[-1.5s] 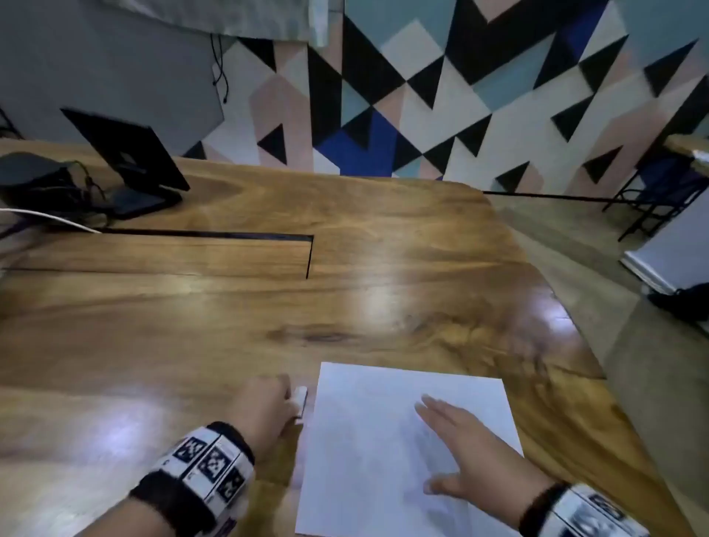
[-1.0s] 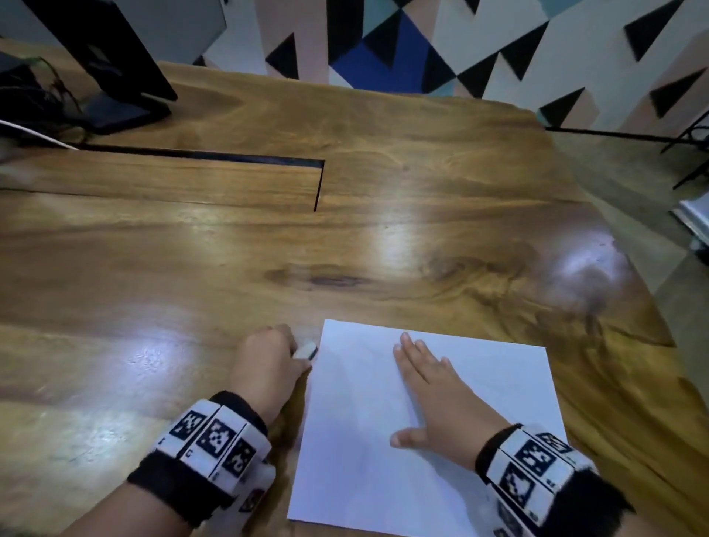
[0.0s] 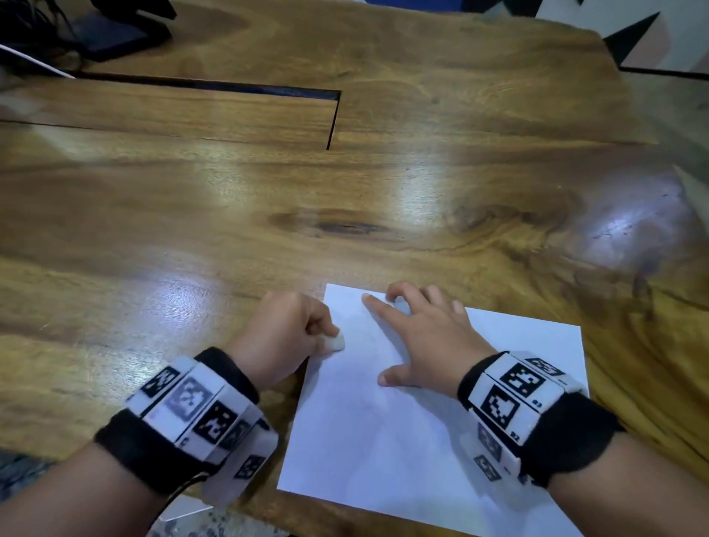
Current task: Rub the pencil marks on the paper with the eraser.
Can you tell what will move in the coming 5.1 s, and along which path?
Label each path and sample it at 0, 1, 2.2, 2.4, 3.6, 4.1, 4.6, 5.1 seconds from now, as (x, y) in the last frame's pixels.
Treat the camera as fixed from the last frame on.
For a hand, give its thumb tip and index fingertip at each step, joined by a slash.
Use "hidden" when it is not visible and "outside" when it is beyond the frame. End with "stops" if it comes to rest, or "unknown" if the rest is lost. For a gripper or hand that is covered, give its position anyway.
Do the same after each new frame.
small white eraser: (333, 342) (323, 328) (331, 360) (333, 331) (350, 328) (345, 374) (361, 305) (364, 324)
left hand: (343, 345)/(336, 339) (332, 328)/(326, 324) (344, 361)/(329, 363) (343, 329)/(326, 335) (357, 325)/(348, 324) (350, 373)/(344, 374) (370, 301)/(360, 303) (372, 317)/(364, 328)
right hand: (371, 375)/(359, 289) (370, 374)/(358, 289) (371, 377)/(340, 284) (370, 377)/(339, 284) (369, 377)/(340, 282) (399, 350)/(345, 287) (408, 346)/(348, 283) (411, 349)/(351, 286)

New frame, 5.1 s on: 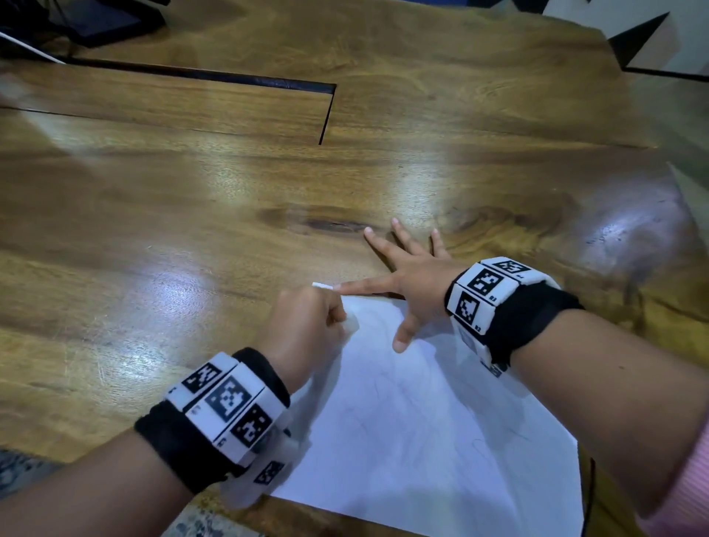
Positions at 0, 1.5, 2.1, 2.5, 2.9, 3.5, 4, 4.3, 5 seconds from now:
small white eraser: (348, 324) (350, 363) (350, 321) (337, 373) (345, 334) (362, 311) (356, 359) (360, 321) (346, 339)
left hand: (356, 318)/(347, 328) (361, 357)/(351, 356) (352, 316)/(348, 319) (343, 380)/(330, 381) (351, 331)/(346, 325) (368, 308)/(357, 306) (366, 356)/(354, 355) (369, 315)/(356, 316) (355, 340)/(344, 337)
right hand: (396, 351)/(338, 285) (397, 351)/(338, 286) (395, 351)/(339, 286) (391, 339)/(339, 284) (378, 380)/(369, 288) (378, 380)/(371, 288) stops

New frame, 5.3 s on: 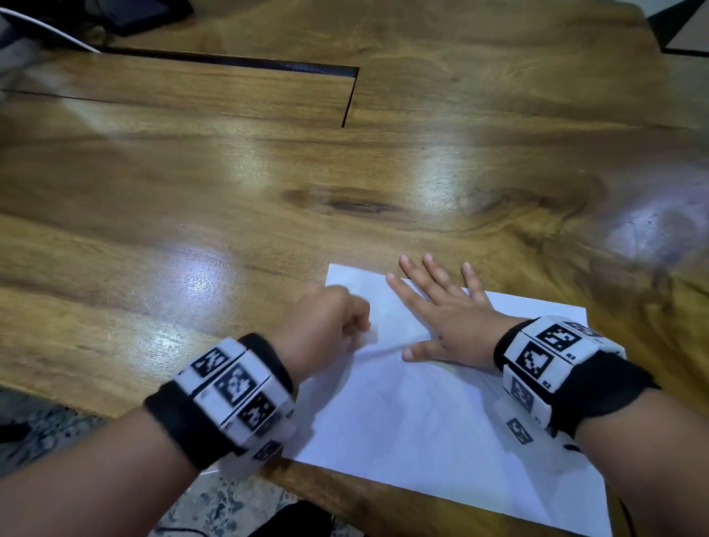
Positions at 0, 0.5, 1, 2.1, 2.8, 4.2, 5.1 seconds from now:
small white eraser: (366, 335) (359, 333) (361, 333) (332, 386) (362, 345) (355, 414) (328, 410)
left hand: (368, 332)/(365, 329) (358, 332)/(359, 323) (354, 320)/(355, 330) (338, 389)/(325, 390) (370, 347)/(358, 346) (360, 417)/(352, 416) (332, 405)/(329, 400)
right hand: (397, 359)/(385, 277) (391, 364)/(391, 275) (402, 357)/(401, 272) (396, 384)/(389, 283) (396, 384)/(387, 284) (393, 400)/(390, 284) (394, 397)/(389, 285)

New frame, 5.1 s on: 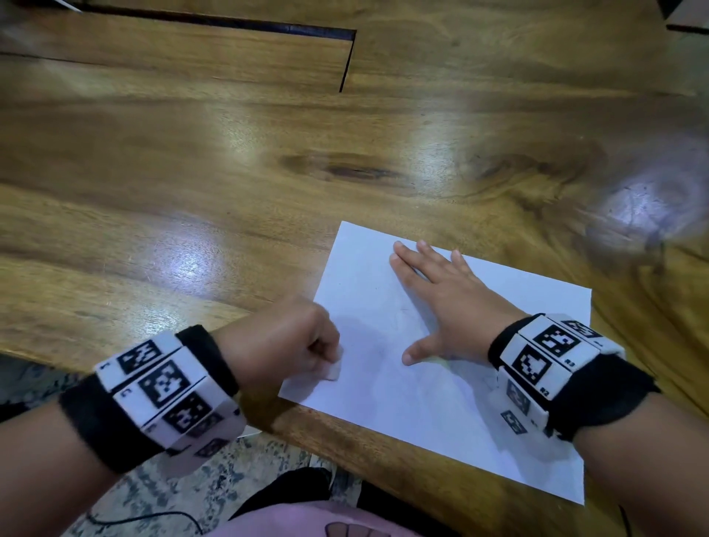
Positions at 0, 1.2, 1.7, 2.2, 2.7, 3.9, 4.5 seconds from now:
small white eraser: (331, 369) (330, 367) (341, 386) (361, 360) (355, 336) (372, 359) (367, 373)
left hand: (335, 363)/(332, 359) (333, 373)/(320, 374) (348, 388)/(338, 387) (364, 363)/(354, 363) (360, 344)/(352, 343) (373, 357)/(373, 357) (374, 376)/(366, 377)
right hand: (395, 356)/(390, 249) (395, 357)/(390, 248) (395, 357)/(390, 247) (395, 357)/(390, 248) (395, 356)/(390, 249) (395, 357)/(390, 248) (425, 346)/(420, 244)

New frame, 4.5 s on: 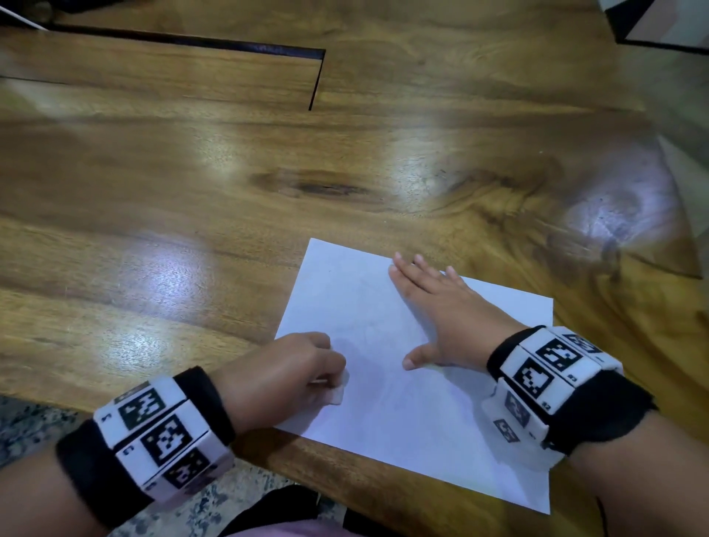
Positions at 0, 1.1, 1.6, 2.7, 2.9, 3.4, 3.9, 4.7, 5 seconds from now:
small white eraser: (335, 391) (363, 309) (361, 317) (379, 301) (368, 308) (373, 303) (366, 300) (353, 361) (348, 402)
left hand: (342, 393)/(334, 395) (366, 307)/(359, 305) (360, 312)/(358, 311) (382, 296)/(374, 300) (369, 308)/(366, 306) (377, 303)/(370, 300) (372, 296)/(364, 293) (359, 365)/(347, 362) (350, 405)/(350, 405)

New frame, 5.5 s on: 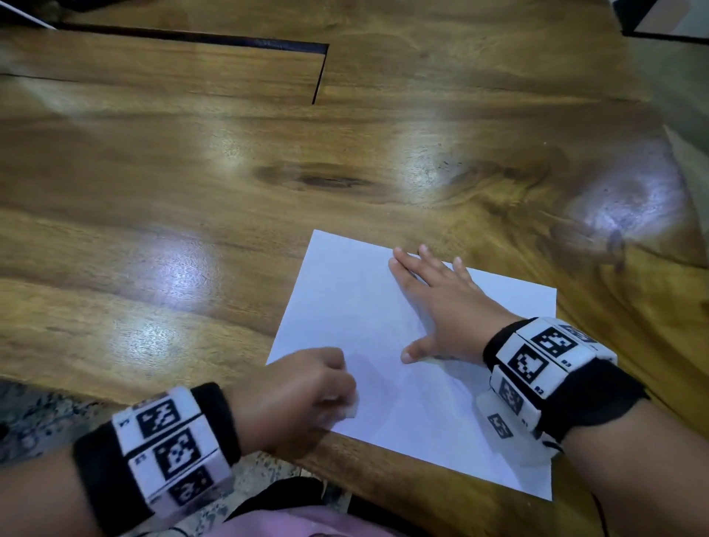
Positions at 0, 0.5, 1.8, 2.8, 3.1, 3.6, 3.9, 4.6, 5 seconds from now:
small white eraser: (349, 410) (353, 407) (350, 411) (385, 271) (394, 289) (395, 324) (403, 302) (380, 304) (365, 342)
left hand: (353, 412)/(351, 412) (360, 402)/(360, 402) (359, 408)/(354, 411) (389, 266)/(388, 263) (397, 285)/(389, 283) (399, 322)/(392, 322) (408, 296)/(400, 300) (379, 303)/(379, 304) (372, 341)/(364, 339)
right hand: (395, 356)/(389, 254) (395, 355)/(389, 254) (395, 355)/(390, 253) (414, 346)/(409, 252) stops

